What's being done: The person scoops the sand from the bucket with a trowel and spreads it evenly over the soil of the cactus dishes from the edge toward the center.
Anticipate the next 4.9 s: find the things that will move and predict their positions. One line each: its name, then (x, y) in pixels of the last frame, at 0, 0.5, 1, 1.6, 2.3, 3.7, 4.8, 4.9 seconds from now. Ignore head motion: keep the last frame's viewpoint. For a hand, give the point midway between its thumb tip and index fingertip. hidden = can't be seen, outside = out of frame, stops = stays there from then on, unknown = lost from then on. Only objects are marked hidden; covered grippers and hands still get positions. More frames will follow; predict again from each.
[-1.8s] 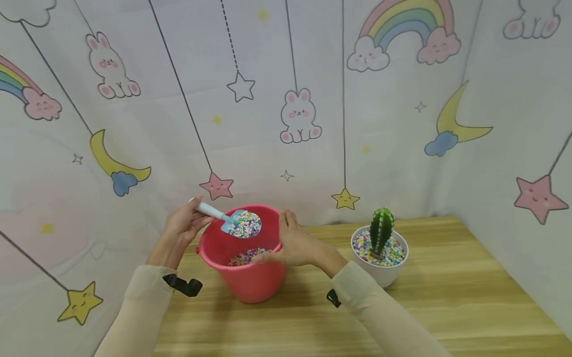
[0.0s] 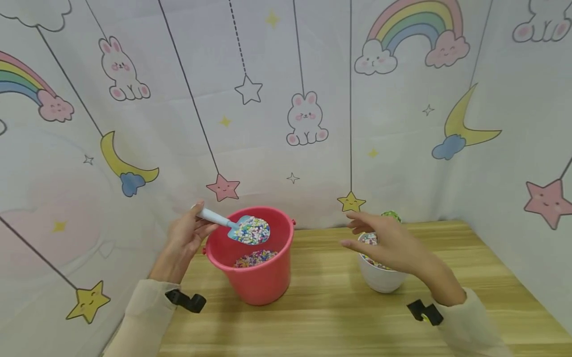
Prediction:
light blue plastic trowel: (235, 225) (251, 227) (268, 231) (290, 229) (313, 225) (338, 218) stops
left hand: (200, 204) (216, 204) (233, 206) (253, 204) (275, 202) (302, 194) stops
right hand: (338, 228) (386, 242) (404, 247) (401, 250) (390, 248) (388, 249) stops

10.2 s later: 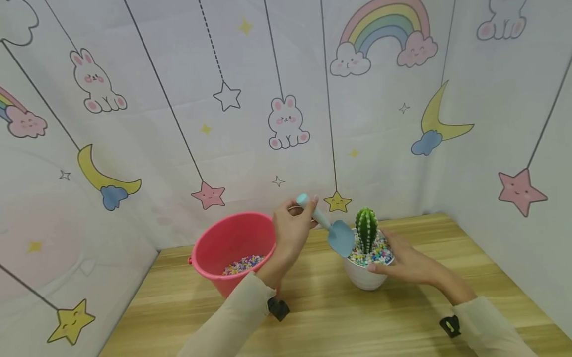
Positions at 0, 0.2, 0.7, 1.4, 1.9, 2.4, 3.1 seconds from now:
light blue plastic trowel: (328, 226) (324, 224) (291, 209) (240, 205) (239, 207) (240, 220) (237, 239)
left hand: (310, 201) (304, 198) (267, 182) (225, 176) (229, 177) (230, 189) (231, 211)

